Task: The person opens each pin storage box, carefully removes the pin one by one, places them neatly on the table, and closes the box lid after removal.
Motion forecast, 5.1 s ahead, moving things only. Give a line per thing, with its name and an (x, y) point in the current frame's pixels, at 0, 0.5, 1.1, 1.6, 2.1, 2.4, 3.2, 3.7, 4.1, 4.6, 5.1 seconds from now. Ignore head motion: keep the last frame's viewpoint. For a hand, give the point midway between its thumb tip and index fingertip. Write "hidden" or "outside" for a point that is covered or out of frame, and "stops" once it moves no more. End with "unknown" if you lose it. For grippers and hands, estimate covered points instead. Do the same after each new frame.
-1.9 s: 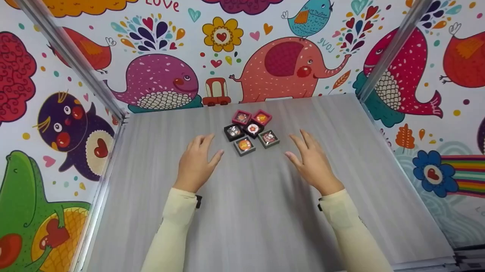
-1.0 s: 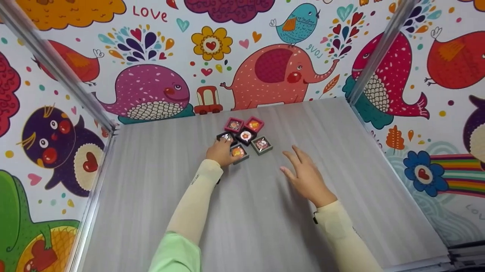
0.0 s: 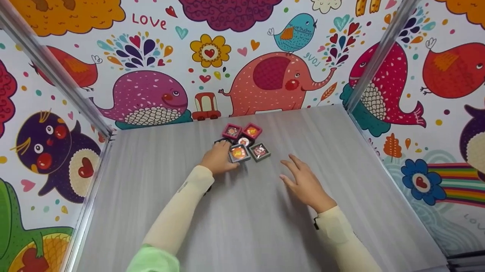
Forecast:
gray pin box: (239, 153) (238, 163) (251, 161) (249, 161) (255, 161) (256, 163) (258, 165) (254, 164) (254, 163) (255, 164) (247, 169)
orange round pin: (239, 153) (237, 162) (250, 161) (248, 160) (254, 160) (256, 161) (258, 163) (253, 163) (252, 162) (258, 162) (251, 167)
left hand: (234, 159) (235, 167) (246, 166) (255, 164) (262, 165) (264, 167) (266, 169) (263, 166) (259, 164) (247, 161) (242, 167)
right hand: (279, 173) (271, 172) (258, 157) (252, 155) (259, 158) (260, 160) (262, 163) (259, 164) (256, 159) (262, 157) (251, 169)

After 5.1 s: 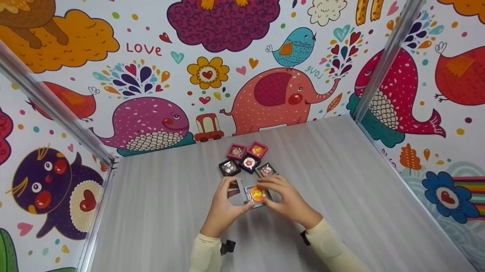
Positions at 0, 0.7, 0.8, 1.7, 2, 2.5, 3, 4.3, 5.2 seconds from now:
gray pin box: (254, 194) (253, 203) (250, 203) (241, 195) stops
orange round pin: (258, 194) (265, 195) (269, 191) (297, 174) (297, 179) stops
black pin box: (230, 168) (230, 168) (230, 168) (230, 168) (230, 168) (228, 167) (227, 167) (248, 153) (253, 154)
dark round pin with white figures: (230, 167) (230, 167) (230, 167) (230, 167) (230, 167) (228, 166) (227, 166) (247, 154) (251, 155)
left hand: (249, 194) (247, 203) (245, 203) (233, 196) (222, 181) (226, 169) (227, 172) (256, 157) (263, 158)
right hand: (258, 195) (260, 200) (263, 197) (294, 178) (296, 183) (292, 181) (291, 179) (252, 149) (256, 151)

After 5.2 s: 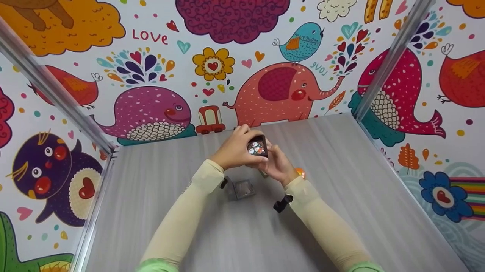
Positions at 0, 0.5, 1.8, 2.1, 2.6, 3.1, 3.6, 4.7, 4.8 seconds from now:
black pin box: (257, 147) (258, 147) (237, 157) (228, 165) (231, 167) (232, 168) (233, 168) (233, 168) hidden
dark round pin with white figures: (255, 148) (261, 147) (280, 135) (300, 134) (308, 140) (298, 158) hidden hidden hidden
gray-green pin box: (267, 166) (267, 166) (267, 166) (267, 166) (267, 166) (267, 166) (267, 166) (258, 161) (253, 161)
red and white round pin: (267, 165) (267, 165) (267, 165) (267, 165) (267, 165) (267, 165) (267, 165) (258, 161) (253, 161)
left hand: (266, 151) (257, 145) (233, 155) (222, 164) (224, 166) (225, 162) (213, 155) (245, 161) (251, 164)
right hand: (259, 144) (262, 144) (274, 140) (292, 138) (301, 145) (295, 162) (276, 163) (260, 166) (255, 166)

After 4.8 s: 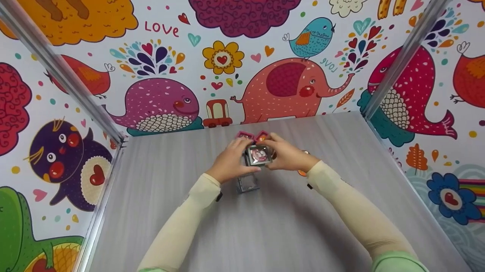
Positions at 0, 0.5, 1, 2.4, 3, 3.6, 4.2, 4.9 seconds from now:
left hand: (257, 157) (259, 156) (262, 155) (272, 160) (274, 162) (270, 156) (256, 148) (253, 148)
right hand: (261, 160) (267, 143) (262, 149) (265, 157) (267, 160) (265, 156) (273, 148) (256, 155)

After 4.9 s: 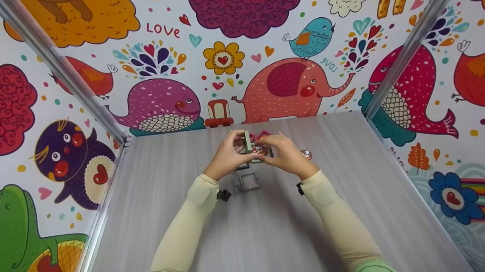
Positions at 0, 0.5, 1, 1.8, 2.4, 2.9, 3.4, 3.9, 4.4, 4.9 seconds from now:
gray-green pin box: (257, 150) (244, 144) (206, 161) (209, 168) stops
red and white round pin: (260, 150) (265, 140) (291, 133) (317, 147) (318, 151) stops
black pin box: hidden (257, 151) (257, 151) (257, 151) (257, 151) (256, 151) (263, 159) (267, 153) (251, 153) (255, 149)
white pin with red flower: hidden (256, 150) (256, 150) (256, 150) (256, 150) (256, 150) (264, 158) (269, 152) (251, 153) (255, 148)
left hand: (253, 147) (237, 141) (200, 159) (199, 169) (201, 175) (201, 176) (201, 175) (184, 164) (245, 151) (253, 151)
right hand: (256, 155) (258, 145) (283, 136) (311, 149) (301, 148) (262, 159) (266, 162) (267, 154) (249, 154) (261, 144)

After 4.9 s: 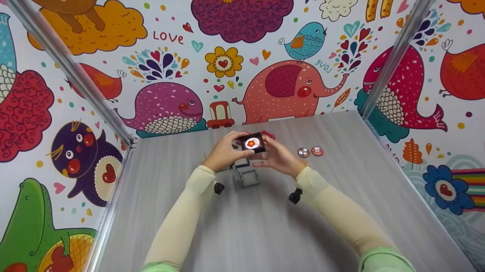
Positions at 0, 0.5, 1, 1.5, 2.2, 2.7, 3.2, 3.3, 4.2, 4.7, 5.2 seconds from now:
black pin box: (253, 143) (253, 143) (256, 146) (256, 146) (258, 150) (253, 153) (227, 162) (222, 165) (218, 184) stops
white pin with red flower: (253, 143) (251, 143) (255, 146) (254, 147) (261, 150) (257, 153) (275, 140) (282, 137) (318, 162) stops
left hand: (252, 146) (259, 146) (264, 149) (263, 149) (247, 143) (246, 146) (218, 159) (213, 163) (205, 183) (190, 187) (191, 182)
right hand: (259, 140) (257, 143) (258, 145) (257, 146) (265, 147) (254, 157) (270, 146) (276, 143) (313, 163) (292, 145) (264, 140)

